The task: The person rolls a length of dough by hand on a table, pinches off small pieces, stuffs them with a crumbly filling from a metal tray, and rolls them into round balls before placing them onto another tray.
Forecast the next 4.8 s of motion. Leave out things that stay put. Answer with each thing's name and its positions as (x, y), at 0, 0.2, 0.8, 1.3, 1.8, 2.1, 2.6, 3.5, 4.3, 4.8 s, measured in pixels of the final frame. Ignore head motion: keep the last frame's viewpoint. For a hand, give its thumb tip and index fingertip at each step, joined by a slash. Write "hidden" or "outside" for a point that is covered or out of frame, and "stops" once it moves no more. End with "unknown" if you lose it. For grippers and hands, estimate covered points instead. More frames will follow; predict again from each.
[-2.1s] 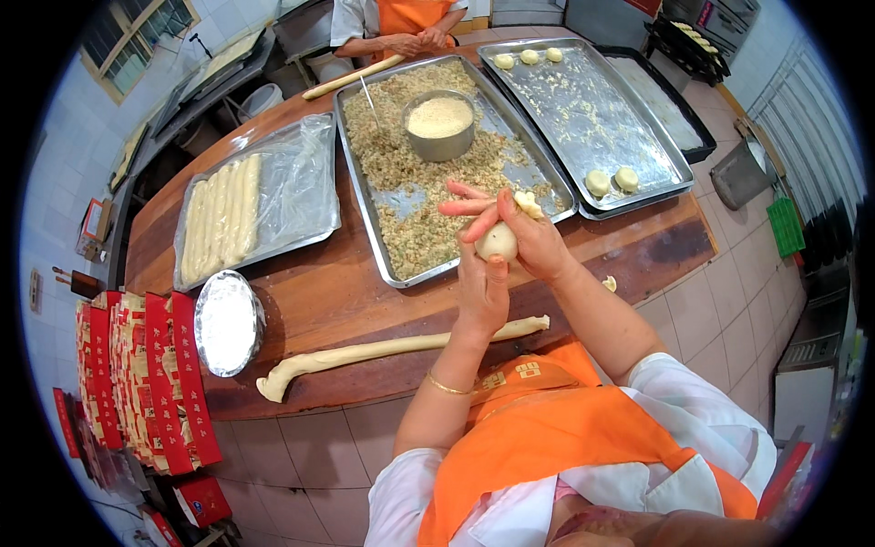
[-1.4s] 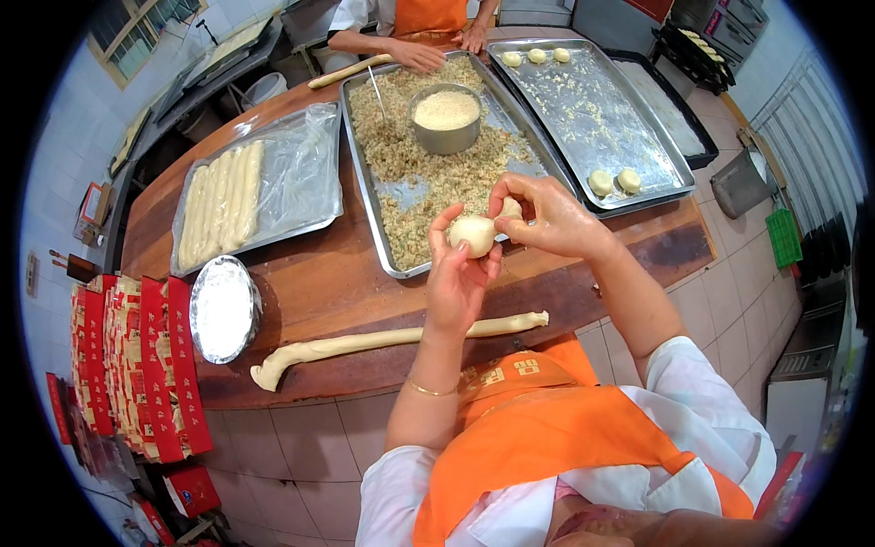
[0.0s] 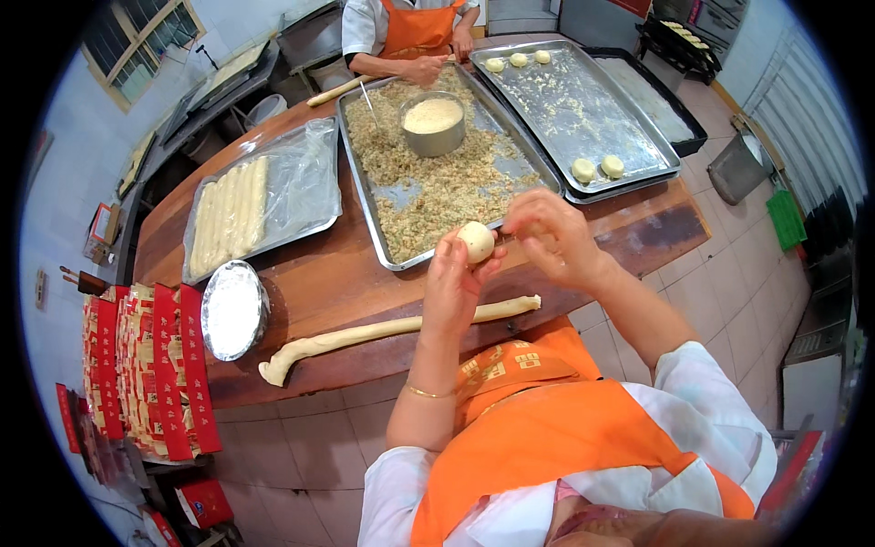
round stuffed dough ball: (474, 242) (474, 250) (511, 274) (517, 281) (517, 284) (513, 281) (506, 275) (640, 159) (630, 161) (632, 158)
left hand: (454, 238)/(469, 223) (454, 241)/(471, 232) (496, 258)/(488, 248) (525, 240)/(518, 208) (523, 251)/(527, 209) (518, 246)/(516, 208) (514, 282)/(499, 243) (480, 225)/(493, 222) (483, 235)/(491, 232) (459, 254)/(462, 249)
right hand: (520, 242)/(511, 233) (539, 261)/(531, 253) (507, 293)/(512, 258) (546, 276)/(550, 244) (561, 270)/(568, 242) (566, 265)/(572, 238) (552, 266)/(551, 241) (631, 169)/(634, 149) (628, 172)/(625, 153) (632, 161)/(630, 136)

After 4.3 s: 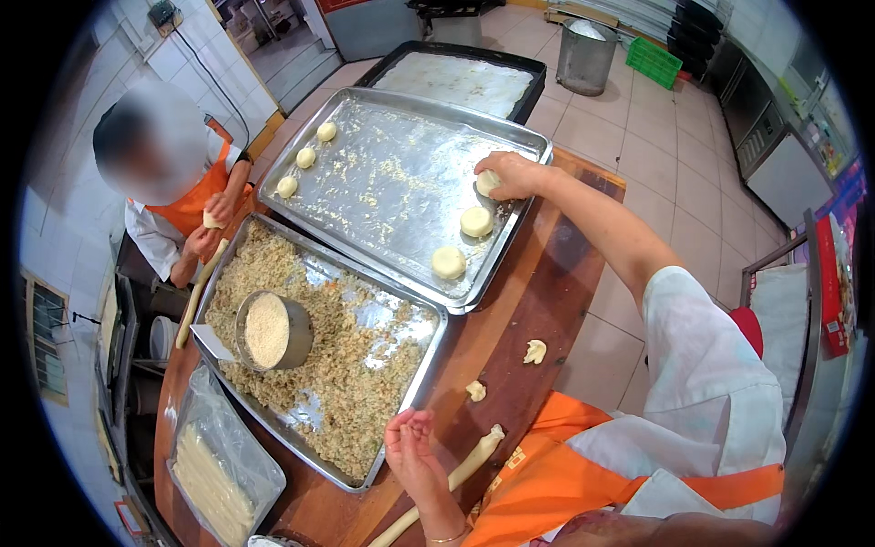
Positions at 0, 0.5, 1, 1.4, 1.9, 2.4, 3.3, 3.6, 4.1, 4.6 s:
long dough rope: (413, 514) (413, 514) (414, 508) (409, 509) (404, 507) (392, 512) stops
dough piece for a stuffed ball: hidden hidden hidden hidden hidden (498, 370) (500, 413) (516, 417) (512, 406) (505, 398)
left hand: (402, 424)/(407, 412) (397, 449)/(396, 438) (479, 468)/(453, 453) (476, 452)/(464, 443) (469, 436)/(458, 432) (476, 392)/(467, 373) (486, 378)/(472, 351) (522, 368)/(499, 331) (503, 374)/(488, 343) (498, 392)/(495, 386)
right hand: (495, 195)/(477, 174) (491, 184)/(470, 157) (507, 380)/(497, 372) (484, 455)/(474, 439) (482, 441)/(483, 432) (501, 377)/(492, 372) (523, 355)/(510, 351) (541, 337)/(527, 333) (543, 340)/(535, 332) (513, 405)/(499, 393)

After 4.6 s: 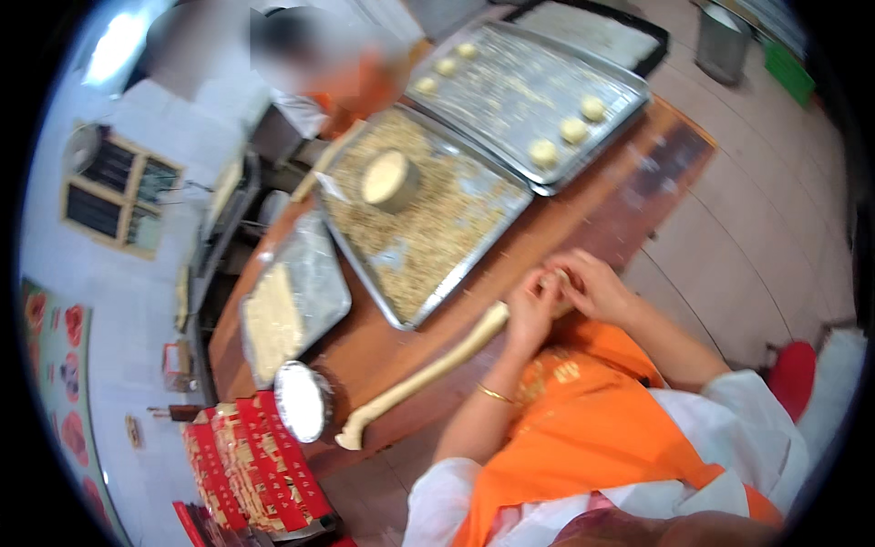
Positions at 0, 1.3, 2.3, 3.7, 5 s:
dough piece for a stuffed ball: (559, 283) (550, 296) (562, 292) (454, 344) (435, 312)
left hand: (556, 278)/(556, 275) (543, 297)/(536, 293) (556, 293)/(551, 266) (440, 339)/(443, 328) (418, 305)/(426, 294)
right hand: (563, 288)/(554, 270) (572, 255)/(565, 241) (585, 243)/(576, 223) (420, 239)/(431, 236) (414, 211)/(419, 227)

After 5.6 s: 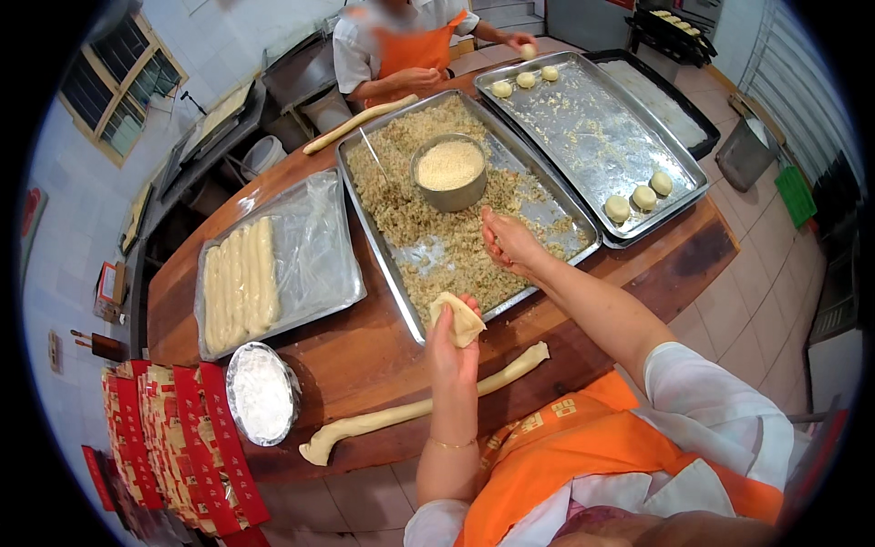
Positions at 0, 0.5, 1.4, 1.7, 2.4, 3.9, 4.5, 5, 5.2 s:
dough piece for a stuffed ball: (457, 319) (462, 276) (449, 269) (453, 267) (450, 269) (462, 284) (464, 288) (467, 298) (456, 281)
clump of crumbly filling: (492, 239) (467, 268) hidden hidden hidden hidden (468, 290) (460, 281) (457, 277)
left hand: (442, 307)/(449, 296) (441, 256)/(452, 245) (448, 272)/(449, 255) (449, 269)/(449, 257) (432, 249)/(453, 242) (434, 264)/(453, 256) (435, 274)/(449, 259) (445, 281)/(454, 274) (428, 274)/(450, 263)
right hand: (485, 209)/(486, 239) (469, 281)/(446, 250) (467, 286)/(456, 260) (466, 286)/(452, 271) (466, 279)/(457, 268) (461, 284)/(449, 259) (469, 289)/(444, 261) (466, 307)/(438, 281) (496, 252)/(475, 234)

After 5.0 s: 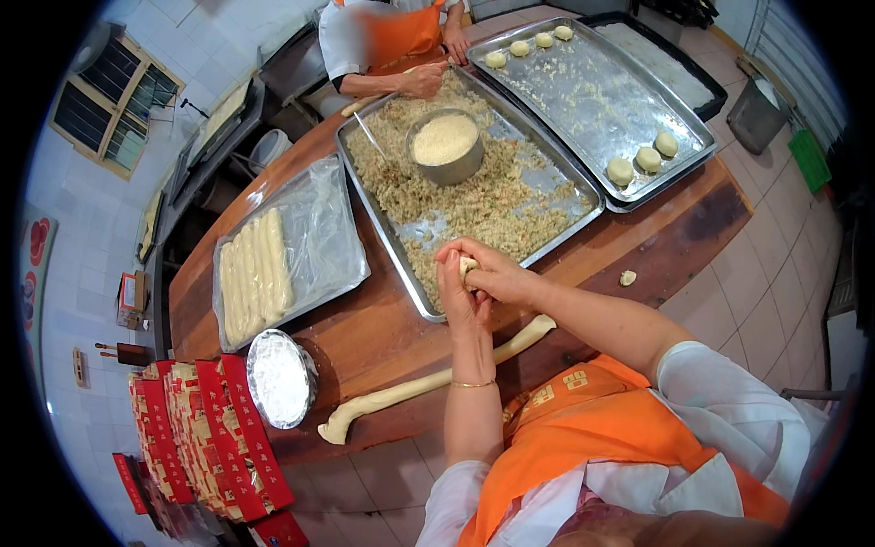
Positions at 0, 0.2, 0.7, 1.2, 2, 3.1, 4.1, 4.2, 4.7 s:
dough piece for a stuffed ball: (469, 269) (457, 254) (471, 272) (478, 264) (508, 299) (518, 312) (519, 322) (521, 317) (526, 323)
small dough scrap: hidden hidden hidden hidden hidden (542, 293) (551, 314) (550, 300) (563, 296)
left hand: (446, 254)/(456, 246) (429, 248)/(450, 236) (443, 251)/(458, 249) (455, 258)/(477, 237) (471, 295)/(499, 269) (478, 310)/(509, 269) (504, 313)/(503, 270) (522, 313)/(504, 266) (519, 316)/(513, 275)
right hand: (468, 279)/(439, 254) (494, 221)/(472, 205) (469, 284)/(438, 251) (466, 291)/(449, 252) (483, 315)/(463, 298) (508, 309)/(473, 309) (524, 307)/(467, 318) (519, 315)/(472, 320) (534, 297)/(484, 321)

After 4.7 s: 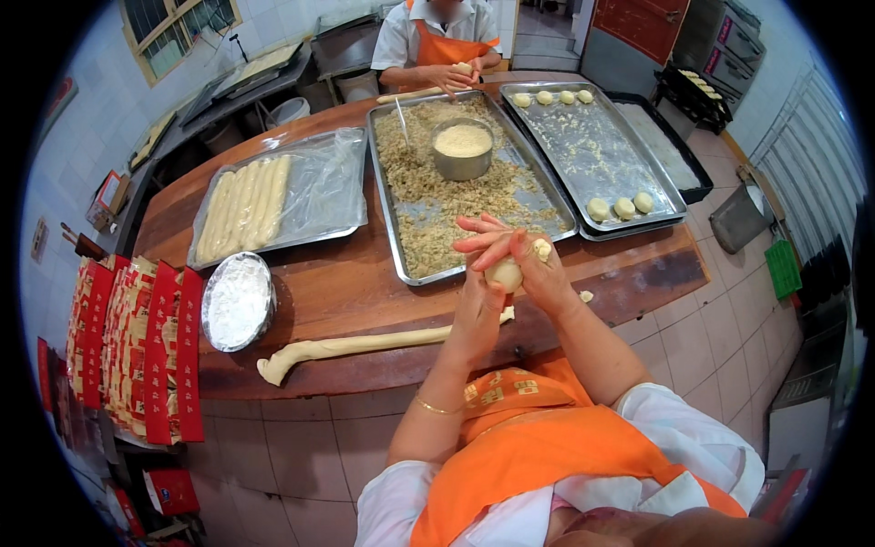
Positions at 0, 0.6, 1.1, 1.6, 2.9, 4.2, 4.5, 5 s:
dough piece for a stuffed ball: (503, 275) (498, 279) (500, 278) (498, 278) (490, 283) hidden hidden (550, 303)
small dough scrap: (541, 249) (536, 261) (537, 252) (535, 252) hidden (571, 310) stops
left hand: (499, 267)/(497, 245) (473, 269)/(492, 254) (493, 278)/(492, 244) (489, 280)/(492, 246) (459, 258)/(490, 261) (558, 276)/(552, 253) (549, 285)/(552, 255) (546, 284)/(549, 251)
right hand: (520, 238)/(470, 262) (519, 245)/(458, 262) (517, 241)/(466, 270) (516, 240)/(468, 272) (514, 287)/(511, 276) (582, 305)/(584, 291) (581, 312)/(584, 300) (586, 308)/(588, 300)

